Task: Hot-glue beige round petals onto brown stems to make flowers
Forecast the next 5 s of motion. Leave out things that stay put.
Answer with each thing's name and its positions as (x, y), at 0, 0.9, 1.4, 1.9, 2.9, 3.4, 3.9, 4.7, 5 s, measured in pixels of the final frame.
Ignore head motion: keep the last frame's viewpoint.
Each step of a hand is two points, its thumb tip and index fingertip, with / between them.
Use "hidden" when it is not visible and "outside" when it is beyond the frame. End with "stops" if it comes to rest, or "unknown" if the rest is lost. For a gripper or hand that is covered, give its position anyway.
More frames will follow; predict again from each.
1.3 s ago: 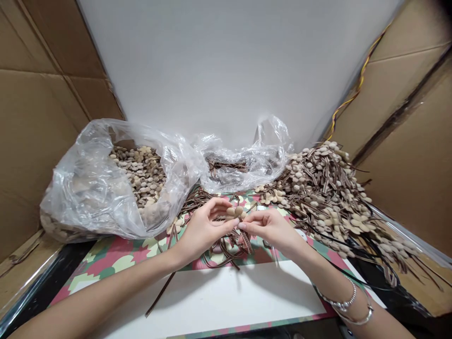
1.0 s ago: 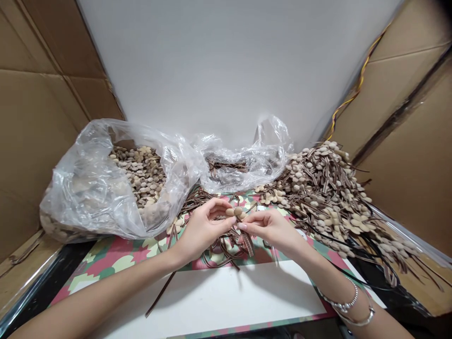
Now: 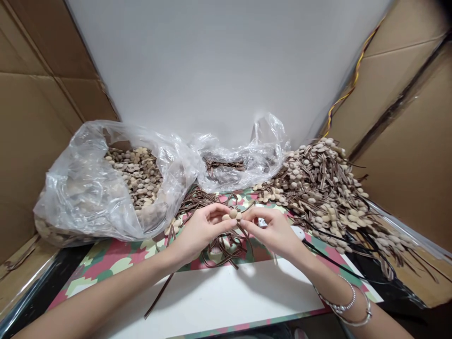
beige flower with brown stem: (235, 215) (238, 217) (241, 216) (236, 218) (283, 169) hidden hidden hidden hidden
white hot glue gun: (272, 230) (272, 230) (272, 230) (272, 230) (272, 230) (272, 230) (272, 230) (271, 230) (290, 254)
beige round-petal flower: hidden hidden hidden hidden hidden hidden (116, 185) (166, 205) (212, 226)
left hand: (237, 222)/(234, 214) (237, 220)/(238, 217) (237, 223)/(239, 211) (233, 216)/(235, 218) (226, 233)/(230, 234) (143, 187)/(142, 183) (123, 186)/(125, 179) (161, 207)/(167, 201) (209, 220)/(215, 220)
right hand: (243, 221)/(248, 233) (244, 227)/(248, 233) (248, 214)/(248, 220) (241, 224)/(241, 218) (294, 169)/(288, 167) (332, 110)/(342, 133) unknown

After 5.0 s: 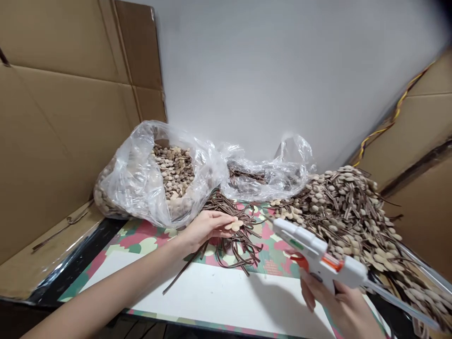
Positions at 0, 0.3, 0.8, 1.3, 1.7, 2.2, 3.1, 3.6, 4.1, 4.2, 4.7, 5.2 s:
white hot glue gun: (318, 256) (291, 264) (281, 265) (279, 263) (280, 264) (280, 265) (281, 266) (280, 263) (281, 263) (281, 263) (281, 264) (296, 251)
beige round-petal flower: (234, 225) (234, 226) (235, 233) (236, 234) (236, 234) (237, 233) (235, 230) (237, 234) (235, 232) (236, 232) (234, 230) (231, 223)
left hand: (234, 219)/(237, 220) (237, 224)/(237, 221) (235, 227)/(239, 230) (237, 228)/(241, 232) (238, 227)/(242, 232) (238, 227)/(241, 229) (235, 222)/(238, 224) (238, 226)/(240, 233) (237, 225)/(239, 229) (236, 225)/(238, 229) (234, 222)/(237, 226) (231, 218)/(233, 223)
right hand: (302, 272)/(304, 294) (277, 283)/(274, 282) (270, 280)/(271, 281) (271, 281)/(270, 279) (271, 281)/(269, 279) (270, 281)/(269, 280) (271, 282)/(271, 281) (271, 280)/(270, 278) (271, 280)/(271, 278) (272, 281)/(271, 279) (271, 281)/(271, 282) (287, 266)/(289, 266)

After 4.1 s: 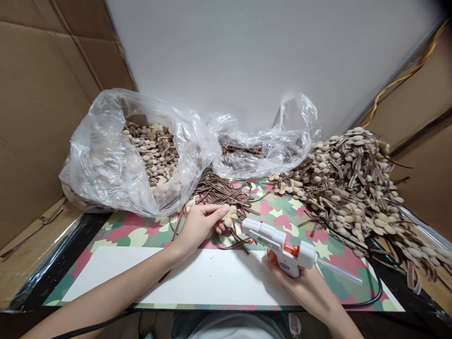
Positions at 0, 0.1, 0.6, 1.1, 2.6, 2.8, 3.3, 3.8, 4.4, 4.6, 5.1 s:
white hot glue gun: (280, 245) (281, 245) (281, 245) (297, 230) (318, 235) stops
beige round-petal flower: (230, 216) (230, 215) (228, 214) (224, 207) (252, 208) (249, 209) (248, 211) (252, 219) (254, 226) (254, 229) (255, 231)
thin brown stem: hidden hidden hidden hidden (244, 193) (243, 196) (244, 199) (243, 214) (242, 222) (243, 223) (245, 217)
left hand: (230, 209)/(233, 212) (230, 209)/(233, 212) (227, 206)/(231, 209) (223, 201)/(226, 206) (245, 207)/(246, 206) (242, 207)/(242, 207) (243, 211)/(243, 211) (247, 217)/(246, 217) (251, 225)/(250, 226) stops
right hand: (270, 261)/(270, 257) (271, 261)/(269, 258) (270, 261)/(270, 261) (287, 243)/(288, 243) (254, 194)/(245, 193) (253, 196)/(242, 193) (252, 198)/(246, 202) (248, 205)/(242, 206) (244, 208)/(241, 208) (242, 208)/(241, 208) (247, 201)/(244, 203)

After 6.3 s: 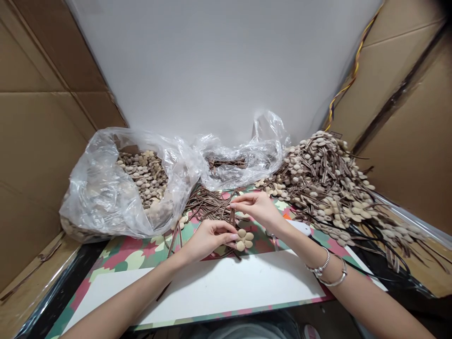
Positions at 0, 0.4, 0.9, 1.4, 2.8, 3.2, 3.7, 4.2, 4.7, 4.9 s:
beige round-petal flower: (244, 240) (238, 233) (239, 231) (237, 228) (223, 219) (223, 222) (226, 230) (225, 227) (225, 226) (228, 232)
thin brown stem: (233, 219) (232, 220) (229, 226) (228, 232) (250, 216) (245, 224) (231, 228) (234, 237) (241, 240) (237, 237)
left hand: (239, 237)/(241, 236) (230, 231)/(232, 230) (231, 228)/(233, 228) (231, 227)/(232, 227) (218, 214)/(221, 209) (216, 212)/(222, 208) (234, 227)/(236, 236) (230, 224)/(232, 222) (231, 228)/(232, 240) (234, 232)/(234, 241)
right hand: (232, 206)/(230, 206) (232, 210)/(230, 211) (230, 209)/(229, 212) (229, 213)/(228, 219) (244, 206)/(248, 214) (240, 213)/(242, 215) (230, 215)/(230, 222) (234, 225)/(237, 224) (245, 247)/(248, 248) (243, 237)/(239, 234)

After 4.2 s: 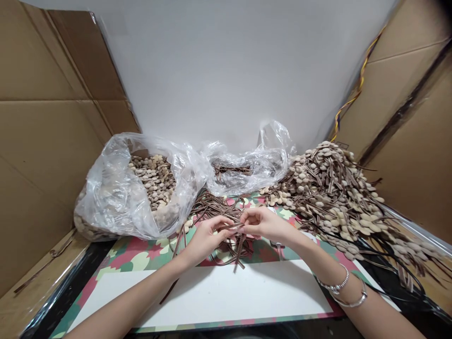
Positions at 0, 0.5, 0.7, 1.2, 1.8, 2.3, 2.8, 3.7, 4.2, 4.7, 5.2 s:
beige round-petal flower: (230, 232) (231, 231) (234, 237) (229, 233) (231, 241) (225, 229) (231, 236) (233, 232) (179, 174) (251, 251) (245, 242)
thin brown stem: (239, 243) (246, 246) (242, 242) (238, 240) (241, 235) (233, 228) (234, 225) (242, 243) (296, 226) (242, 243) (238, 240)
left hand: (236, 229)/(238, 228) (237, 234)/(238, 245) (240, 237)/(239, 246) (234, 226)/(235, 228) (240, 236)/(242, 244) (227, 215)/(231, 225) (230, 233)/(227, 237) (230, 224)/(232, 226) (179, 180)/(184, 179) (248, 247)/(247, 248) (242, 239)/(240, 240)
right hand: (240, 231)/(242, 230) (251, 253)/(254, 255) (249, 242)/(245, 240) (235, 232)/(232, 237) (242, 232)/(239, 223) (239, 220)/(238, 210) (241, 217)/(240, 208) (249, 229)/(240, 211) (295, 218)/(288, 214) (248, 228)/(241, 221) (242, 225)/(241, 229)

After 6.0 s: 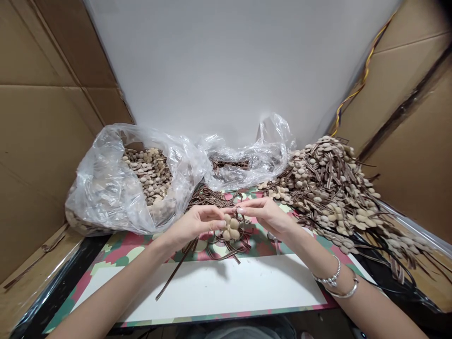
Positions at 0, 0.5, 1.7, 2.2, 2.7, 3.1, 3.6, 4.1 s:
beige round-petal flower: (230, 228) (241, 238) (240, 248) (232, 252) (226, 233) (240, 238) (239, 236) (230, 217)
thin brown stem: (240, 224) (234, 233) (231, 227) (234, 227) (235, 233) (231, 241) (231, 243) (246, 214)
left hand: (226, 223)/(225, 223) (237, 234)/(235, 235) (238, 244)/(236, 244) (230, 244)/(228, 245) (225, 230)/(224, 232) (237, 236)/(235, 236) (236, 234)/(234, 235) (226, 215)/(225, 217)
right hand: (240, 212)/(237, 211) (233, 220)/(233, 210) (230, 216)/(231, 220) (234, 213)/(233, 217) (232, 215)/(232, 219) (231, 216)/(229, 219) (232, 222)/(232, 228) (245, 204)/(243, 209)

